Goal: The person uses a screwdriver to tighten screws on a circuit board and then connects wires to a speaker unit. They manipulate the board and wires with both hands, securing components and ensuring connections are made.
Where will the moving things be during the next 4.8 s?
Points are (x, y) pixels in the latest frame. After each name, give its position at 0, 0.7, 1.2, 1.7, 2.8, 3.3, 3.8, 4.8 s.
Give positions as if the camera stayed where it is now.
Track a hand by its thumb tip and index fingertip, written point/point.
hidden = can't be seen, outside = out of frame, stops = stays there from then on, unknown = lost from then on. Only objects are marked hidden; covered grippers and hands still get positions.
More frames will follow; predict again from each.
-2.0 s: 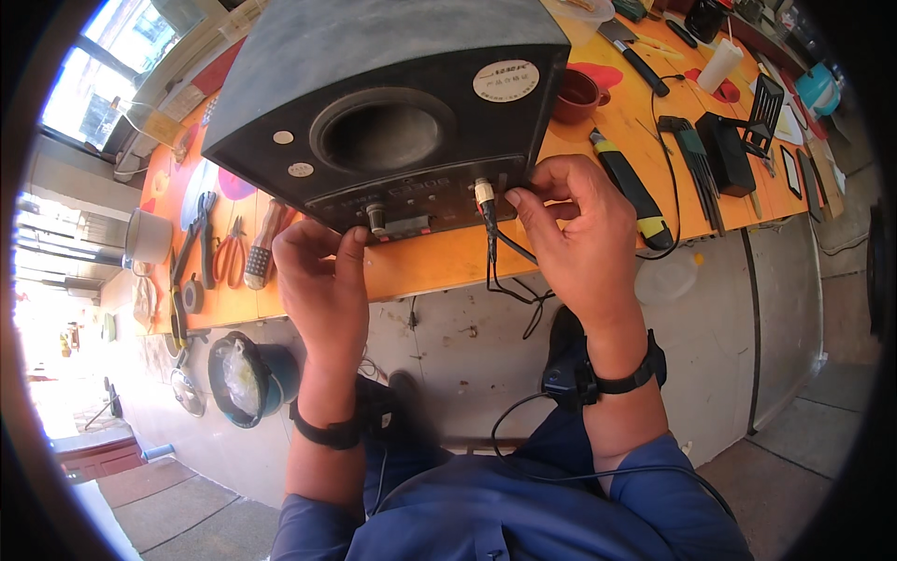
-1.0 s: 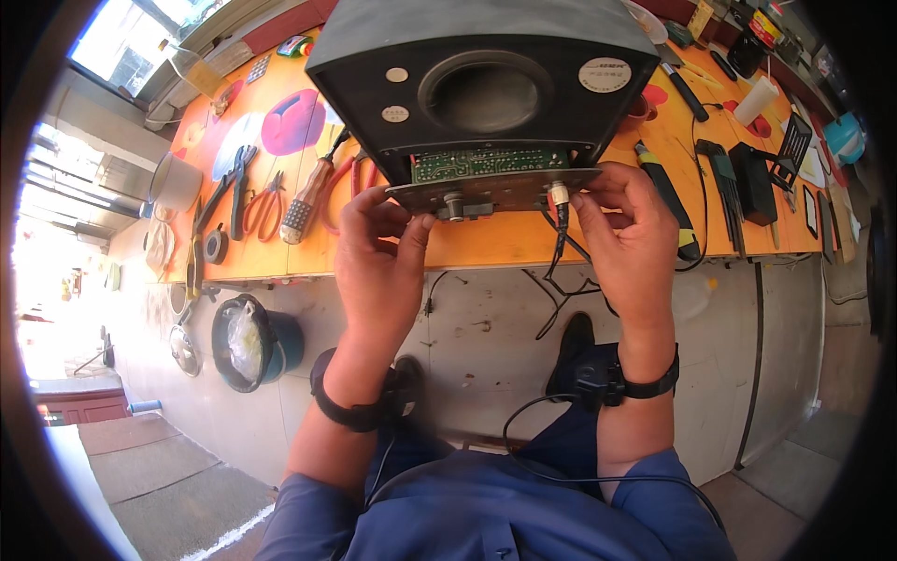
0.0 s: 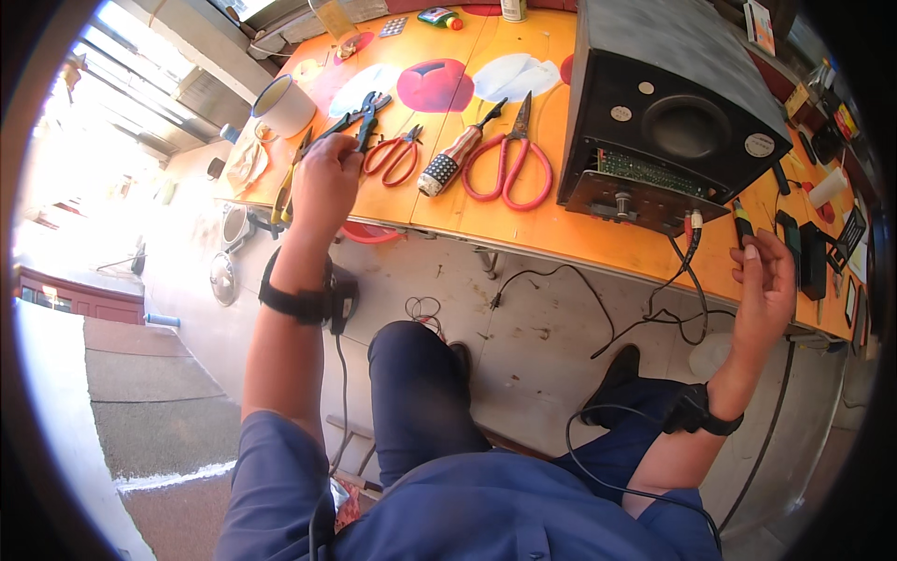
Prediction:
screwdriver with stars-and-stripes handle: (460, 149) (460, 147) (477, 268) (504, 305) (526, 313) (538, 387) (541, 464) (525, 482)
small screw: hidden hidden hidden hidden hidden (515, 262) (511, 339) (503, 372)
left hand: (354, 153)/(350, 146) (459, 174)/(433, 148) (436, 304)/(467, 281) (406, 189)/(403, 186) (446, 142)/(450, 136) (495, 254)/(508, 257) (490, 323)/(514, 324) (486, 355)/(509, 362)
right hand: (750, 249)/(756, 232) (773, 251)/(778, 236) (535, 328)/(536, 287) (505, 316)/(503, 306) (517, 324)/(517, 308) (529, 383)/(528, 365) (540, 442)/(531, 433) (531, 458)/(517, 446)

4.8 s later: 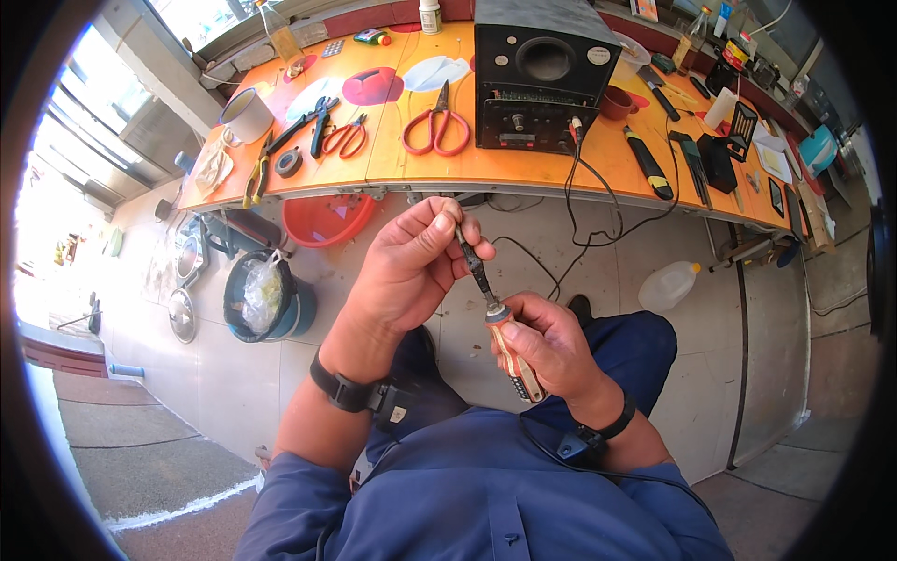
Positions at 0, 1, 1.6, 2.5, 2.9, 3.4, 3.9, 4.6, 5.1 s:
screwdriver with stars-and-stripes handle: (503, 334) (510, 274) (494, 226) (490, 210) (491, 207) (491, 206) (490, 204) (486, 190) (486, 185)
small screw: (455, 224) (510, 139) (495, 116) (491, 108) (490, 106) (490, 106) (489, 105) (486, 96) (484, 92)
left hand: (440, 212)/(458, 216) (476, 266)/(489, 255) (500, 272)/(501, 256) (494, 251)/(500, 243) (494, 246)/(498, 238) (494, 244)/(497, 235) (491, 242)/(495, 236) (483, 223)/(496, 226) (484, 217)/(493, 218)
right hand: (503, 326)/(488, 326) (517, 264)/(497, 256) (500, 215)/(483, 218) (496, 191)/(484, 208) (496, 185)/(480, 200) (515, 173)/(502, 181) (595, 126)/(606, 108) (590, 116)/(595, 106) (587, 115)/(594, 105)

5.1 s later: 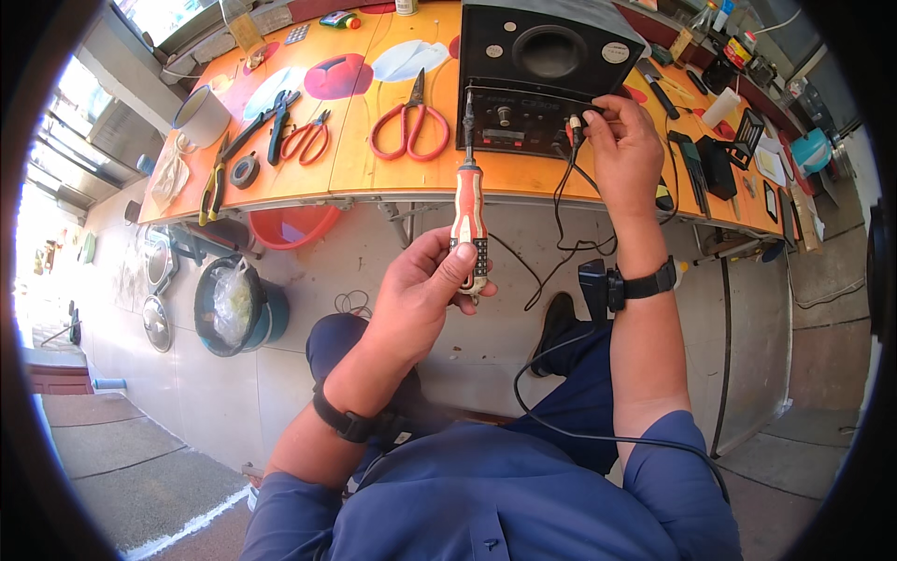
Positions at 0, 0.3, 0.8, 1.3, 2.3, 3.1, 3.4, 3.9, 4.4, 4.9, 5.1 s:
left hand: (468, 244)/(477, 238) (464, 242)/(475, 237) (463, 238)/(477, 238) (456, 236)/(479, 239) (464, 239)/(489, 230) (479, 255)/(496, 242) (489, 258)/(502, 247) (469, 247)/(497, 235) (479, 251)/(498, 232) (490, 259)/(489, 234) (471, 252)/(498, 238)
right hand: (587, 115)/(596, 104) (586, 115)/(596, 105) (584, 117)/(596, 106) (584, 115)/(604, 108) (478, 160)/(467, 166) (491, 146)/(467, 164) (488, 143)/(458, 156) (485, 142)/(458, 163) (480, 138)/(458, 164) (477, 158)/(462, 170) (486, 153)/(463, 160)

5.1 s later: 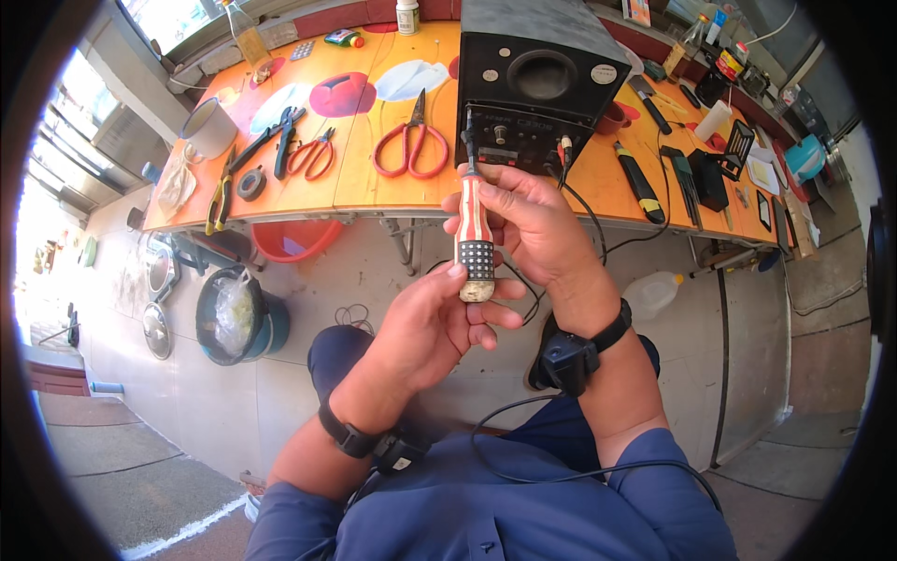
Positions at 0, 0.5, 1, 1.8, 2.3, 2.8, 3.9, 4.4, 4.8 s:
screwdriver with stars-and-stripes handle: (474, 213) (473, 213) (468, 212) (478, 212) (474, 212) (489, 224) (501, 323) (493, 320) (507, 343)
left hand: (468, 264)/(494, 252) (473, 267)/(491, 255) (469, 258)/(491, 252) (480, 260)/(491, 257) (477, 260)/(485, 254) (446, 266)/(447, 264) (291, 143)/(289, 144) (307, 155)/(312, 150) (448, 253)/(454, 248)
right hand: (483, 172)/(461, 178) (487, 186)/(458, 177) (484, 191)/(456, 177) (492, 187)/(459, 173) (489, 186)/(459, 170) (494, 206)/(467, 186) (498, 321)/(482, 303) (492, 321)/(475, 299) (508, 341)/(491, 311)

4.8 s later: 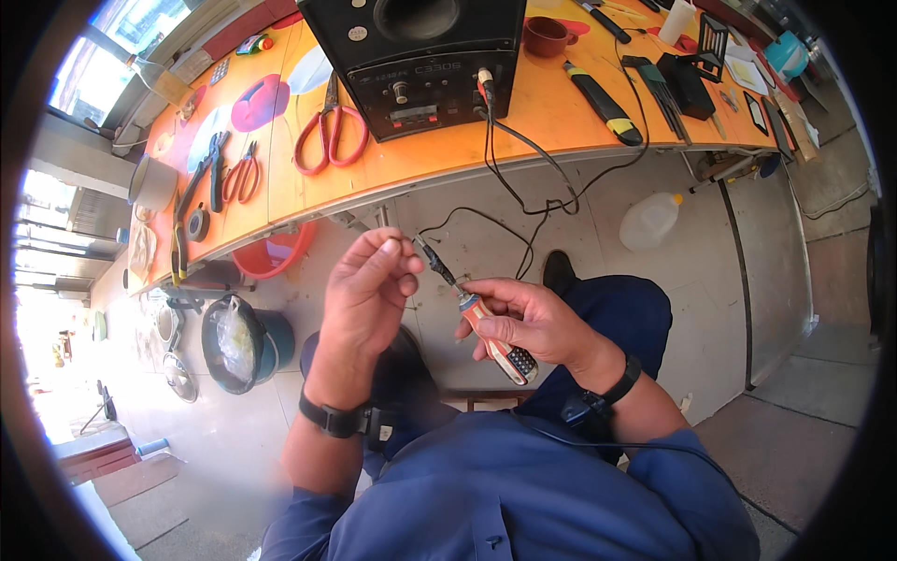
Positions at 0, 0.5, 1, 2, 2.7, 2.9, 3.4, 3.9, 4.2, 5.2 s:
screwdriver with stars-and-stripes handle: (481, 321) (515, 354) (519, 358) (516, 355) (517, 341) (517, 320) (535, 280) (536, 246) (550, 259) (543, 253)
small screw: hidden (440, 259) (446, 266) (445, 268) (478, 224) (486, 213) (506, 187) (503, 154) (502, 168) (501, 159)
left hand: (387, 241)/(394, 233) (424, 255)/(437, 254) (429, 260)/(444, 259) (430, 262)/(445, 263) (454, 253)/(468, 257) (463, 227)/(474, 231) (509, 199)/(514, 204) (506, 182)/(512, 191) (487, 167)/(509, 174) (487, 159)/(503, 159)
right hand: (480, 321)/(458, 288) (511, 353)/(485, 314) (517, 361)/(490, 326) (510, 357)/(490, 322) (517, 333)/(487, 311) (521, 319)/(496, 298) (536, 286)/(519, 269) (537, 251)/(521, 235) (548, 270)/(537, 250) (546, 257)/(526, 249)

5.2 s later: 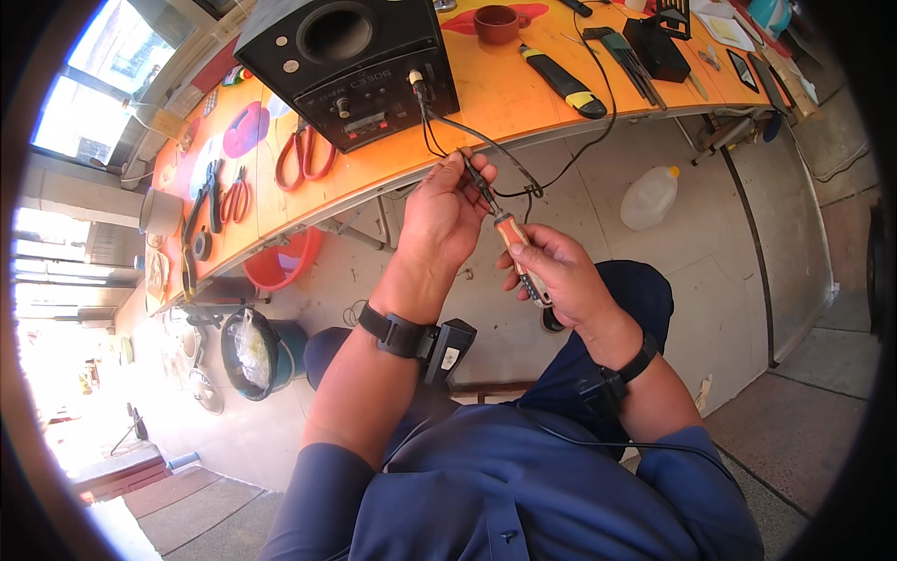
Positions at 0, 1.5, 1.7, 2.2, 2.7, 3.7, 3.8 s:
screwdriver with stars-and-stripes handle: (514, 240) (502, 199) (501, 199) (495, 195) (488, 193) (469, 199) (469, 199)
small screw: (461, 153) (453, 119) (453, 119) (451, 117) (451, 117) (445, 120) (444, 121)
left hand: (450, 154)/(466, 152) (455, 160)/(480, 160) (455, 159)/(477, 159) (456, 159)/(478, 159) (454, 158)/(479, 165) (439, 165)/(456, 170) (442, 164)/(458, 170)
right hand: (514, 244)/(498, 238) (499, 202)/(487, 201) (498, 201)/(486, 200) (492, 195)/(480, 200) (483, 196)/(474, 198) (463, 206)/(454, 196) (464, 205)/(453, 197)

